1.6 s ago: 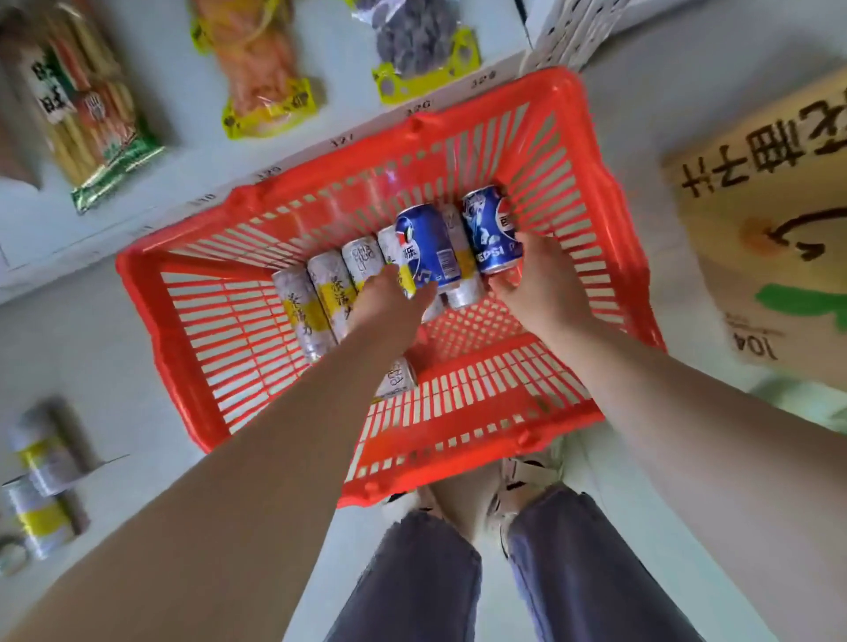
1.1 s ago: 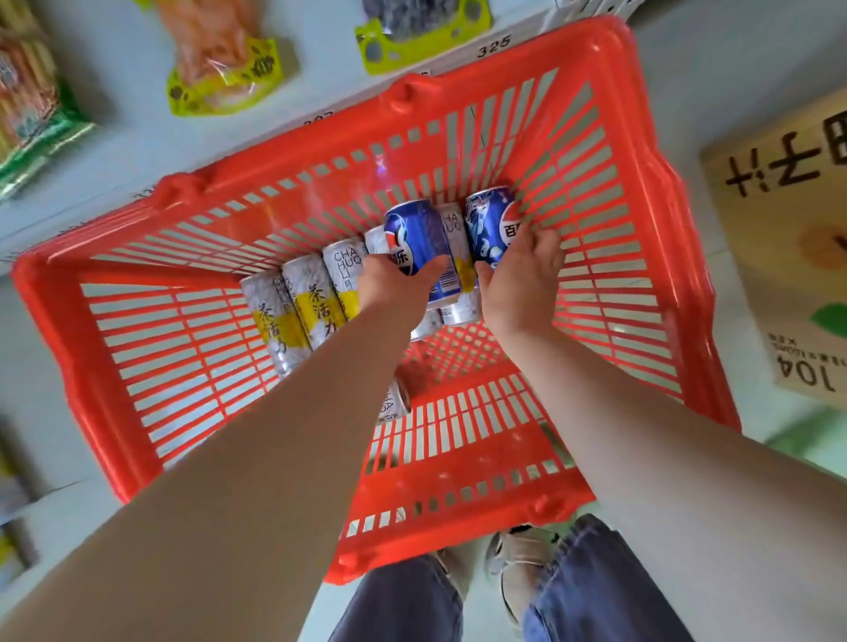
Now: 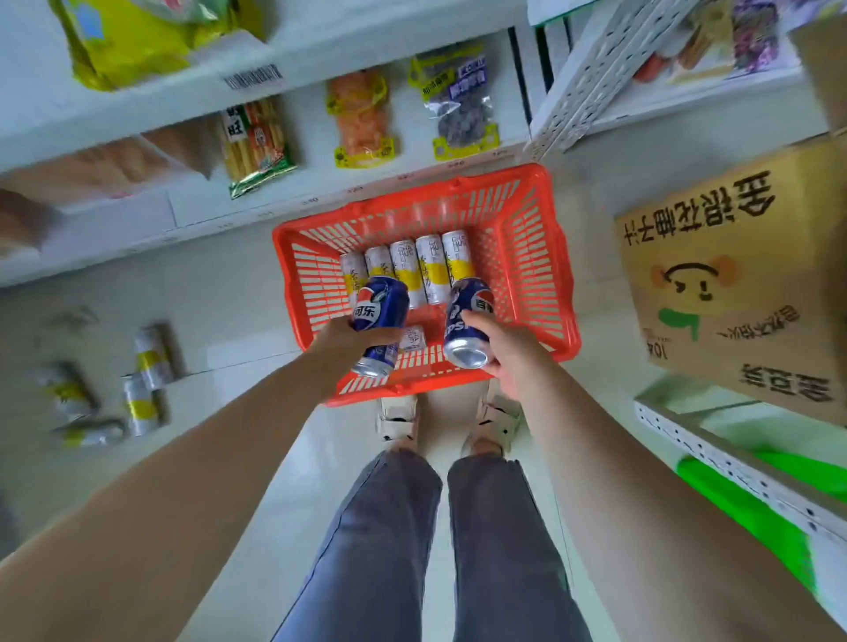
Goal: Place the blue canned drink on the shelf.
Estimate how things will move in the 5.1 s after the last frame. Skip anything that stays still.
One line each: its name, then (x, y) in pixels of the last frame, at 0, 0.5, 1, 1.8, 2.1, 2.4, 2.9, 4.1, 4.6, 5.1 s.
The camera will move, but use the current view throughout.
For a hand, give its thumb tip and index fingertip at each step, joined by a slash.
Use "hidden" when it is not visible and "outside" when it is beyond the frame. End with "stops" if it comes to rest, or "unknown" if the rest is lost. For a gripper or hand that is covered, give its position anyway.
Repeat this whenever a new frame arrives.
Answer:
blue Pepsi can: (379, 324) (183, 554) outside hidden hidden hidden hidden hidden hidden hidden
blue Pepsi can: (468, 322) outside hidden hidden hidden hidden hidden hidden hidden hidden
left hand: (405, 334)/(383, 328) (230, 553)/(241, 504) outside unknown
right hand: (457, 316)/(469, 324) (380, 640)/(385, 586) outside unknown

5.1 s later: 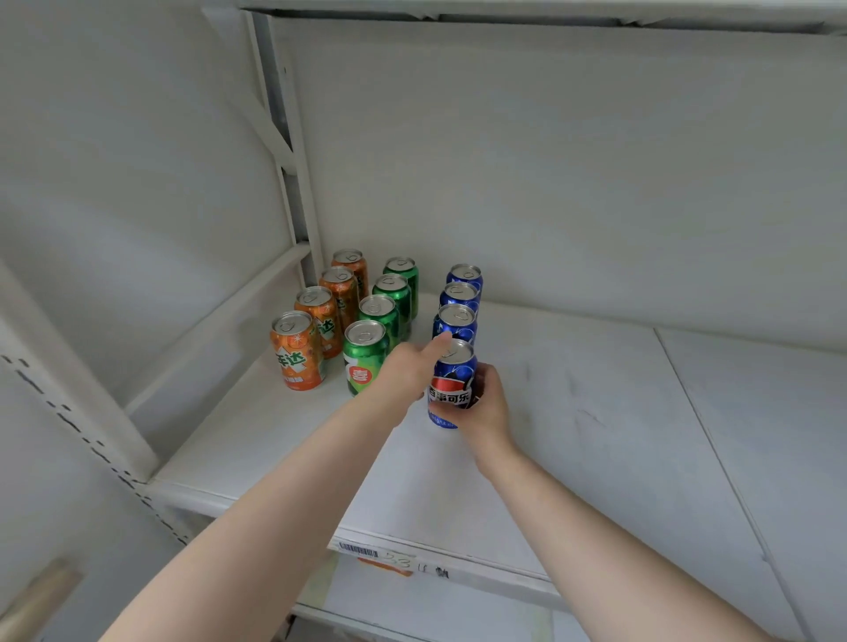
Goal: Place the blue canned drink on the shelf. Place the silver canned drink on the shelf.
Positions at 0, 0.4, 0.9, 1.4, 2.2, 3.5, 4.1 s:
left hand: (447, 328)/(440, 356) (440, 343)/(436, 345) (444, 344)/(435, 350) (447, 341)/(437, 344) (479, 604)/(490, 543) outside outside
right hand: (428, 410)/(459, 372) (421, 396)/(457, 374) (427, 397)/(455, 374) (429, 397)/(460, 374) outside/(579, 592) unknown

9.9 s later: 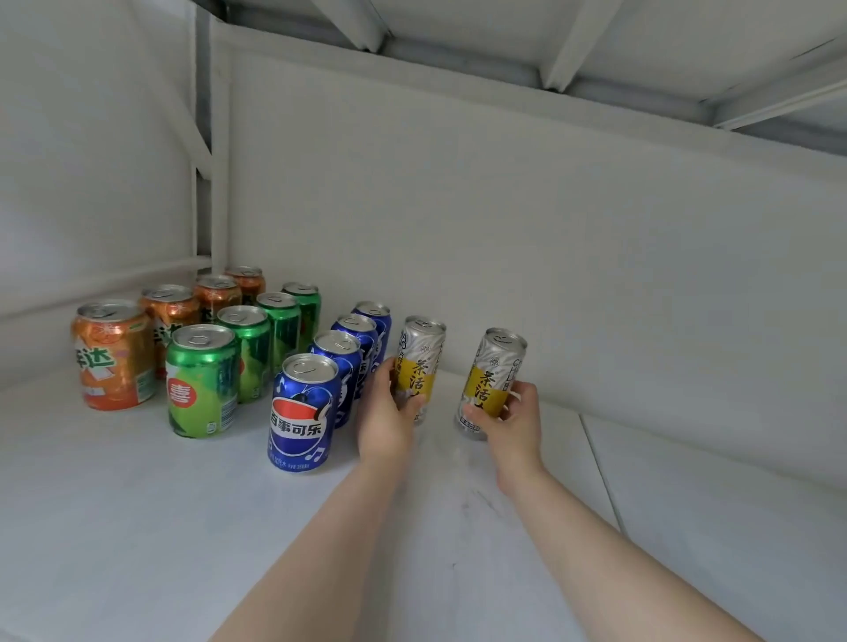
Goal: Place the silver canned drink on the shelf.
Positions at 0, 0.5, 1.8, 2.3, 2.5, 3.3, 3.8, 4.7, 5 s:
silver and yellow tea can: (417, 368) (426, 349) stops
silver and yellow tea can: (490, 383) (483, 367) stops
left hand: (421, 397)/(397, 358) (424, 374)/(413, 346) (422, 380)/(391, 351) (488, 517)/(495, 453) outside unknown
right hand: (464, 411)/(497, 388) (463, 388)/(489, 366) (462, 388)/(503, 365) (600, 561)/(600, 485) outside unknown

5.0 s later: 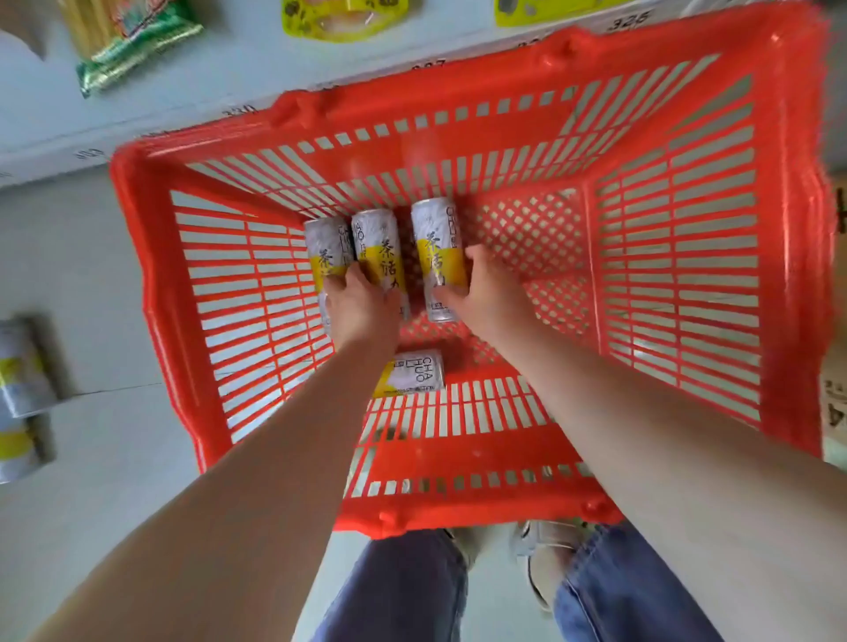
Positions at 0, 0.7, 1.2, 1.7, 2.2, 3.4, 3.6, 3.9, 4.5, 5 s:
silver and yellow tea can: (380, 259) (393, 294) hidden hidden hidden hidden hidden hidden hidden hidden
silver and yellow tea can: (439, 258) (520, 314) hidden hidden hidden hidden hidden hidden hidden hidden
left hand: (394, 291)/(365, 277) (418, 329)/(363, 305) unknown
right hand: (433, 287)/(465, 258) (506, 353)/(512, 326) unknown

